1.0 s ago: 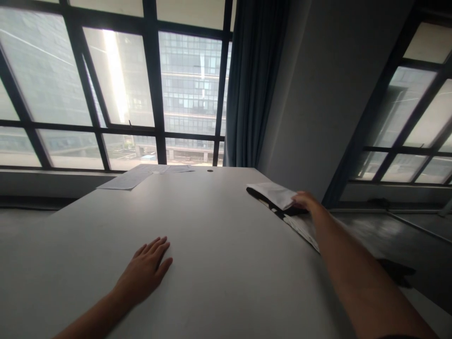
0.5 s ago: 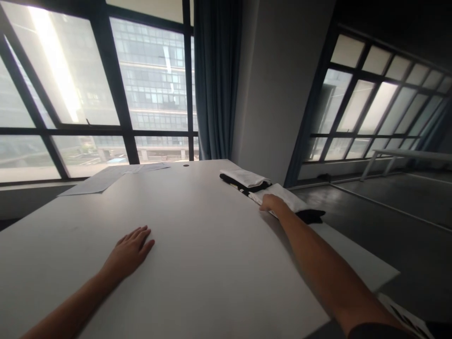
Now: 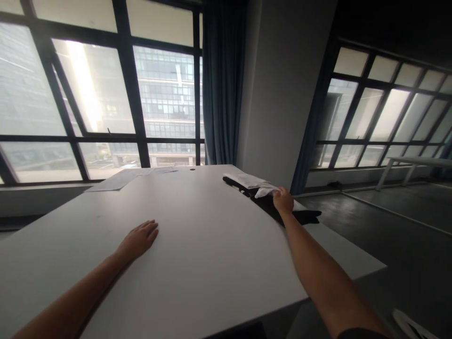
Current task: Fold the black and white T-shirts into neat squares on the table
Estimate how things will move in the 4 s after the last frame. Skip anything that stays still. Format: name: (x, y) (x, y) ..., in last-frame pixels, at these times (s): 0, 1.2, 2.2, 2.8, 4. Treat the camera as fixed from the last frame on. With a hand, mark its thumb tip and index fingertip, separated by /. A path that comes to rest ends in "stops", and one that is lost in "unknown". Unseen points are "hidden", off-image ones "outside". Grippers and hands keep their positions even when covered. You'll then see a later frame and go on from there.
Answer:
white T-shirt: (268, 192) (268, 196) (268, 197) (259, 191) (172, 206)
left hand: (157, 230)/(158, 226) (157, 229)/(158, 225) (157, 230)/(158, 225) (159, 228)/(160, 224) (138, 206)/(136, 199)
right hand: (276, 195)/(276, 192) (268, 199)/(264, 194) (257, 204)/(258, 198) (265, 186)/(264, 184) (204, 198)/(207, 194)

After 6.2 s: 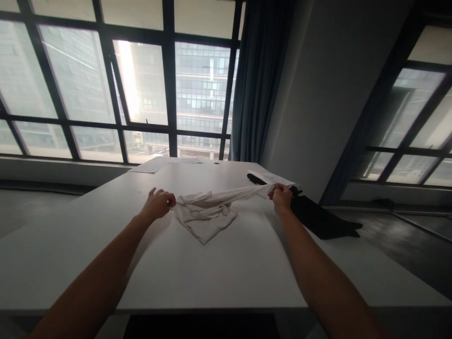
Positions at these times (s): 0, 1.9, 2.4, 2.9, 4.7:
white T-shirt: (206, 213) hidden (122, 200) stops
black T-shirt: (321, 219) (330, 214) (260, 216) (243, 210) (212, 200)
right hand: (276, 183)/(273, 182) (292, 209)/(298, 208) (249, 211)/(246, 203) (259, 195)/(256, 191) (265, 194)/(264, 192)

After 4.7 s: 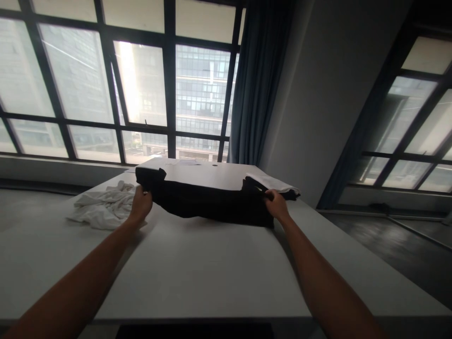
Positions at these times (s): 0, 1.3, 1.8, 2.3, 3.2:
black T-shirt: (208, 202) (206, 193) (162, 196) (113, 200) (97, 211)
white T-shirt: (274, 184) (274, 184) (274, 184) (274, 184) (249, 197)
right hand: (263, 197)/(262, 195) (245, 216)/(246, 202) (245, 219)/(244, 212) (245, 221)/(244, 213) (238, 189)/(234, 186)

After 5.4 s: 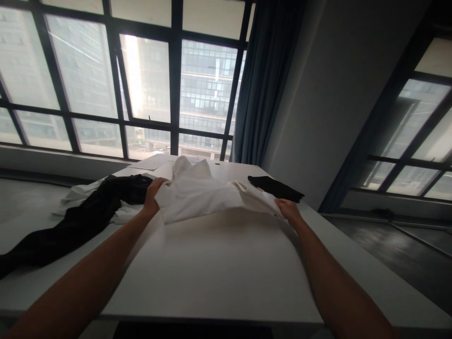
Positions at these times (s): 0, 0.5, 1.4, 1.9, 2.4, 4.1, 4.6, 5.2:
white T-shirt: (210, 196) (214, 214) (214, 208) (211, 205) (215, 220) (101, 201) (86, 211) (86, 211)
black T-shirt with red print: (277, 188) (277, 188) (277, 188) (277, 188) (277, 188) (277, 188) (277, 185) (242, 218)
right hand: (273, 200)/(274, 204) (238, 218)/(237, 216) (258, 212)/(256, 206) (271, 194)/(271, 197) (252, 227)/(243, 217) (259, 213)/(263, 208) (276, 197)/(277, 194) (243, 215)/(236, 203)

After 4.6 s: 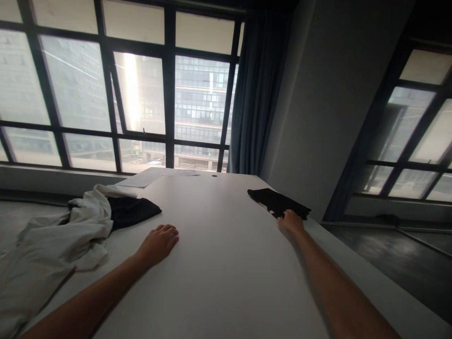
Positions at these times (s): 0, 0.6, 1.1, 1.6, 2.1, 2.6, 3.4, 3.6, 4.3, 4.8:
black T-shirt with red print: (280, 203) (244, 259) (242, 276) (225, 257) (217, 252) (220, 223) (211, 247) (220, 263) (218, 259) (175, 175)
left hand: (178, 238)/(179, 236) (210, 265)/(203, 254) (221, 272)/(214, 234) (190, 229)/(198, 207) (192, 259)/(193, 236) (148, 218)/(156, 202) (149, 213)/(143, 199) (169, 232)/(166, 215) (187, 260)/(190, 225) (171, 170)/(177, 163)
right hand: (280, 216)/(281, 212) (244, 247)/(236, 229) (225, 248)/(220, 223) (254, 231)/(243, 216) (239, 248)/(238, 233) (271, 227)/(265, 205) (269, 217)/(266, 212) (259, 245)/(253, 225) (257, 230)/(258, 228) (272, 230)/(274, 237)

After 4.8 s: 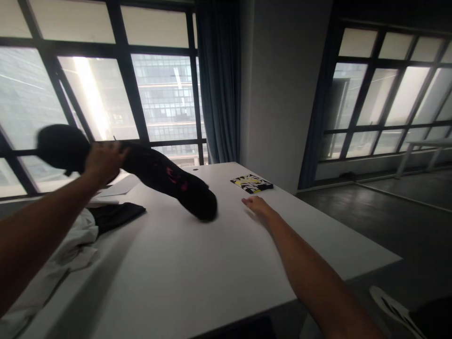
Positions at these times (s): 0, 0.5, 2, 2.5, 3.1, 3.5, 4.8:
black T-shirt with red print: (141, 168) (86, 233) (18, 265) stops
black T-shirt with yellow and white pattern: (251, 183) (251, 183) (208, 208) (201, 211) (186, 224) (185, 215) hidden
left hand: (141, 167)/(146, 160) (133, 207)/(125, 204) (193, 234)/(190, 223) (160, 212)/(165, 211) (176, 237)/(178, 231) (143, 205)/(142, 207) unknown
right hand: (242, 200)/(245, 206) (240, 208)/(244, 209) (215, 211)/(215, 216) (226, 187)/(226, 186) (217, 229)/(213, 223) (241, 188)/(240, 187) (235, 213)/(231, 202)

